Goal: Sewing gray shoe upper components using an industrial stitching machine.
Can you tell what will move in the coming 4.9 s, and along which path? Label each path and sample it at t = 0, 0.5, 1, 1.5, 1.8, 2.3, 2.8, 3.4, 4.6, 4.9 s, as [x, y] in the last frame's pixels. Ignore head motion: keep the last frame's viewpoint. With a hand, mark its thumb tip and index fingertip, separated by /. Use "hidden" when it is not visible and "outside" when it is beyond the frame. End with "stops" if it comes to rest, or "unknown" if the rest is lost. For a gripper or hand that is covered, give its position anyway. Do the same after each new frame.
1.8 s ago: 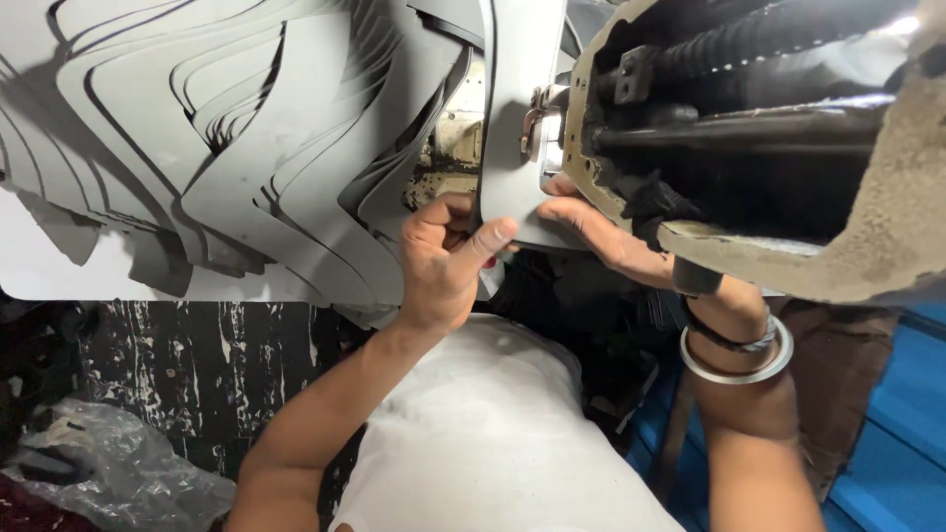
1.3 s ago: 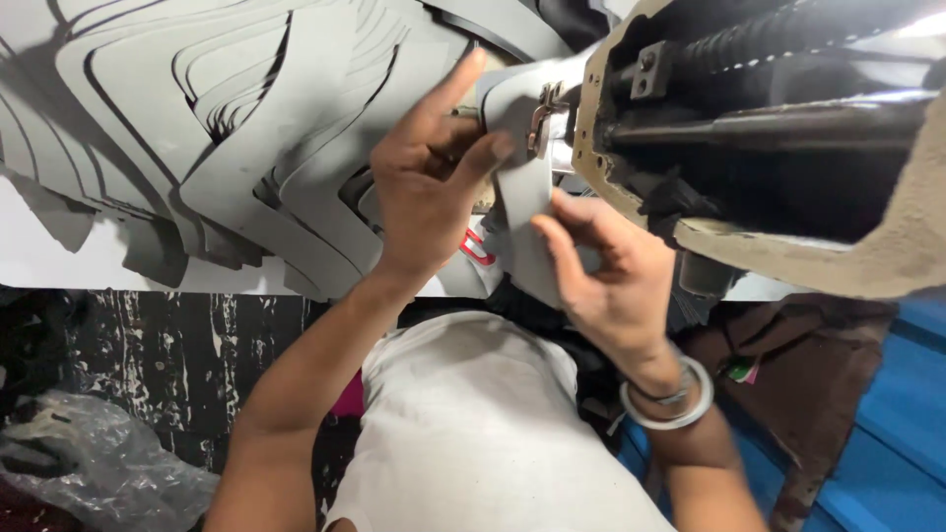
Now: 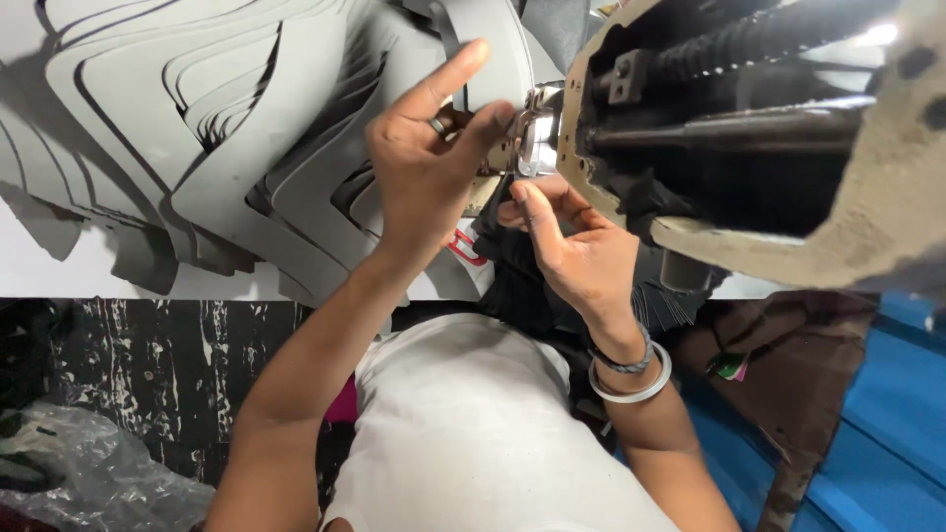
light gray curved shoe upper piece: hidden [290, 146] [209, 201] [480, 226] [484, 224] [467, 225] [486, 293] [461, 275] [499, 163] [506, 143]
dark gray lining piece: hidden [605, 279] [612, 250] [547, 241] [534, 245] hidden hidden hidden hidden hidden
left hand: [502, 118]/[484, 56] [273, 214]/[189, 195] [182, 208]/[185, 203] [459, 282]/[471, 266] [469, 301]/[470, 282] [464, 289]/[466, 268] [496, 259]/[493, 215] [501, 195]/[507, 158] [496, 245]/[491, 229] [501, 196]/[500, 183]
right hand: [529, 193]/[518, 199] [588, 303]/[629, 307] [640, 259]/[645, 246] [525, 320]/[515, 289] [525, 324]/[510, 304] [493, 332]/[493, 318] [486, 379]/[488, 366] [442, 369]/[438, 350] [580, 206]/[541, 205] [621, 182]/[555, 180]

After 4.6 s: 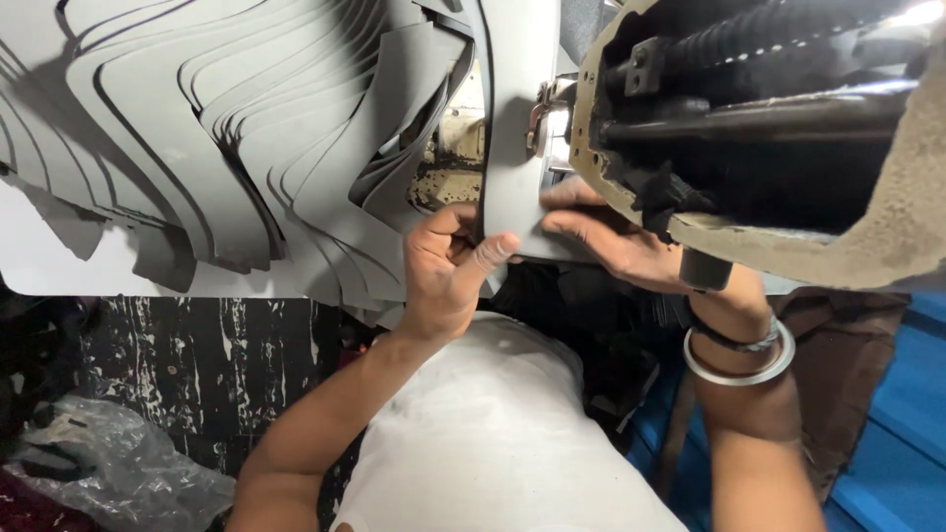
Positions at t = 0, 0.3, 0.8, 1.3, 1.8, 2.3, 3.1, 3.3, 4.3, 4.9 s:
light gray curved shoe upper piece: [514, 155] [522, 136] [522, 176] [519, 124] [516, 53] [507, 64] stops
light gray curved shoe upper piece: hidden hidden hidden hidden hidden hidden [326, 130] [330, 157] [506, 216] [508, 236]
left hand: [510, 239]/[505, 223] [515, 189]/[515, 176] [502, 177]/[479, 108] [486, 215]/[500, 173] [526, 146]/[522, 85] [426, 165]/[378, 118] [255, 175]/[272, 216] [257, 185]/[279, 227] [483, 294]/[490, 274] [490, 282]/[490, 250]
right hand: [597, 199]/[557, 197] [640, 175]/[571, 172] [537, 235]/[544, 208] [512, 241]/[515, 237] [548, 181]/[527, 187] [578, 279]/[635, 291] [666, 247]/[680, 243] [641, 264]/[656, 274] [534, 315]/[532, 305] [510, 343]/[513, 334]

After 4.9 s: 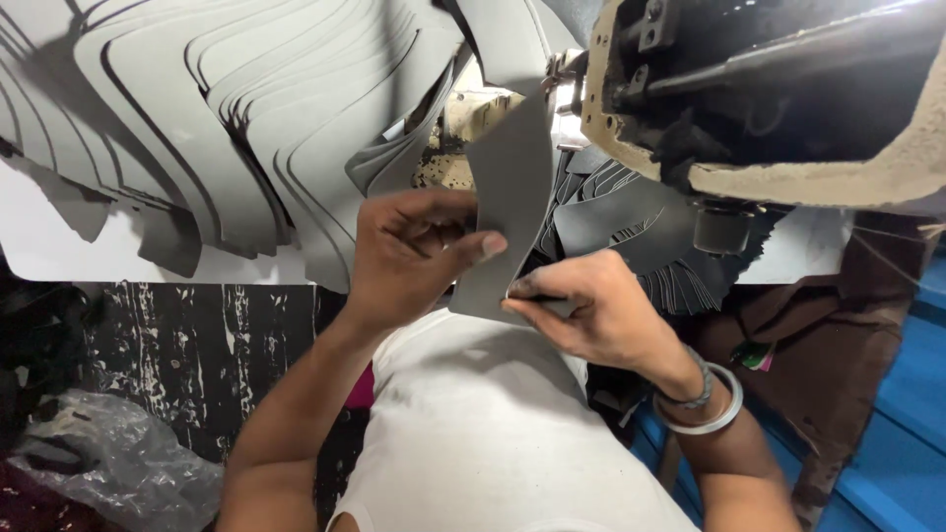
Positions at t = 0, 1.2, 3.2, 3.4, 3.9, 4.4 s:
light gray curved shoe upper piece: [510, 199] [475, 235] [516, 128] [512, 124] [508, 91] [496, 6]
left hand: [492, 245]/[492, 214] [503, 165]/[515, 126] [490, 105]/[462, 32] [484, 159]/[482, 123] [479, 166]/[491, 128] [515, 87]/[498, 16]
right hand: [513, 309]/[516, 300] [445, 330]/[449, 319] [529, 190]/[539, 156] [519, 207]/[528, 185] [505, 201]/[508, 195] [538, 138]/[525, 142]

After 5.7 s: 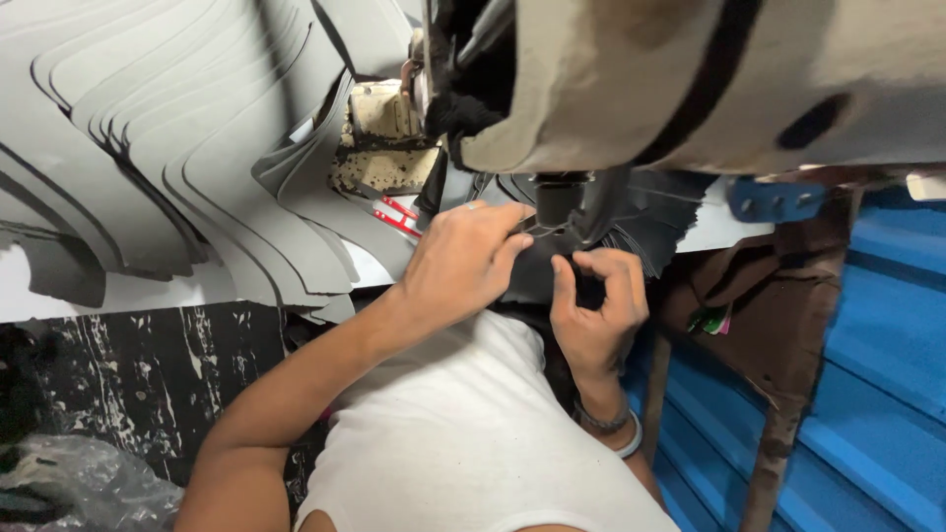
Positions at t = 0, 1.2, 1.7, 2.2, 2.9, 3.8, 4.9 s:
stack of dark lining pieces: [591, 236] [619, 249] [600, 249] [592, 253] [636, 223] [626, 265] [563, 258]
left hand: [528, 236]/[527, 215] [509, 199]/[523, 183] [592, 201]/[598, 176] [589, 202]/[600, 165] [650, 228]/[632, 218] [652, 338]/[655, 216] [536, 185]/[518, 150]
right hand: [563, 257]/[574, 251] [767, 207]/[765, 211] [653, 201]/[660, 190] [591, 216]/[613, 203] [632, 250]/[600, 202] [664, 309]/[636, 276] [588, 262]/[627, 199]

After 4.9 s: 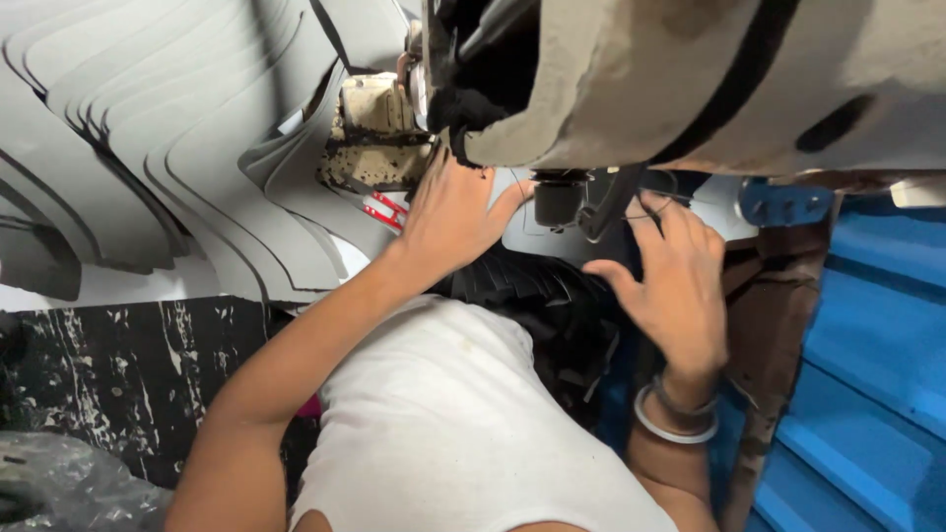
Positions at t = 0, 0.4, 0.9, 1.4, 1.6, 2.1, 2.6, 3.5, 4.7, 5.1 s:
light gray curved shoe upper piece: hidden hidden hidden [299, 136] [288, 158] [148, 158] [135, 140] [378, 208] [383, 261] [336, 245]
dark gray lining piece: hidden hidden [540, 221] [536, 213] [516, 226] [505, 224] [467, 238] [408, 321] [339, 311] [305, 174]
stack of dark lining pieces: [554, 266] [530, 276] [443, 232] stops
left hand: [528, 192]/[509, 157] [519, 226]/[515, 194] [404, 201]/[381, 193] [282, 174]/[254, 156] [276, 178]/[247, 165] [66, 141]/[88, 82] [106, 126]/[54, 132] [382, 278]/[384, 266] [389, 213]/[388, 169] [348, 177]/[352, 125]
right hand: [578, 268]/[616, 206] [516, 257]/[544, 219] [562, 217]/[577, 206] [572, 205]/[570, 194] [542, 229]/[554, 214] [529, 244]/[546, 237] [496, 261]/[506, 258] [430, 289]/[425, 281] [391, 364]/[393, 350] [333, 347]/[332, 331]

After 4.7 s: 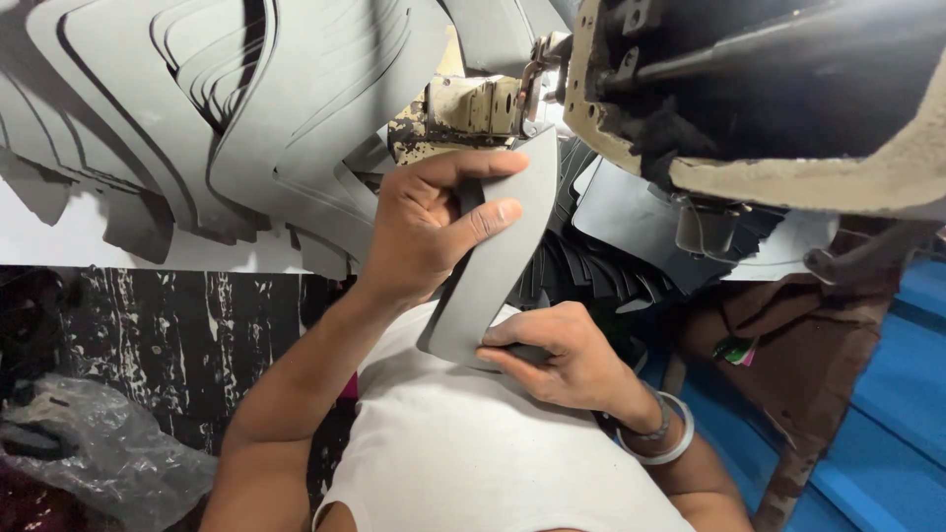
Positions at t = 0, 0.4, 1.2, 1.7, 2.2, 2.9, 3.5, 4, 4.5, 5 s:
light gray curved shoe upper piece: [495, 259] [453, 238] [488, 174] [510, 128] [517, 123] [498, 97] [500, 24] [497, 19] [497, 19] hidden
light gray curved shoe upper piece: hidden hidden hidden hidden hidden hidden [293, 87] [293, 87] [295, 114] [482, 110]
dark gray lining piece: [443, 303] [432, 165] [453, 143] hidden hidden hidden hidden hidden hidden hidden
dark gray lining piece: [628, 219] [628, 219] [628, 219] [628, 219] [628, 219] [628, 219] [628, 219] [628, 219] [621, 206] [499, 193]
left hand: [509, 212]/[514, 169] [478, 173]/[491, 122] [507, 93]/[499, 19] [501, 198]/[503, 174] [494, 102]/[487, 88] [465, 174]/[471, 147] [509, 115]/[503, 52] [423, 149]/[382, 97] [290, 167]/[252, 162] [458, 204]/[474, 195]
right hand: [483, 360]/[486, 346] [429, 336]/[430, 321] [501, 284]/[498, 268] [562, 189]/[566, 162] [603, 158]/[564, 140] [502, 217]/[507, 209] [532, 146]/[511, 151] [611, 204]/[658, 192] [668, 211]/[682, 196] [535, 218]/[519, 196]

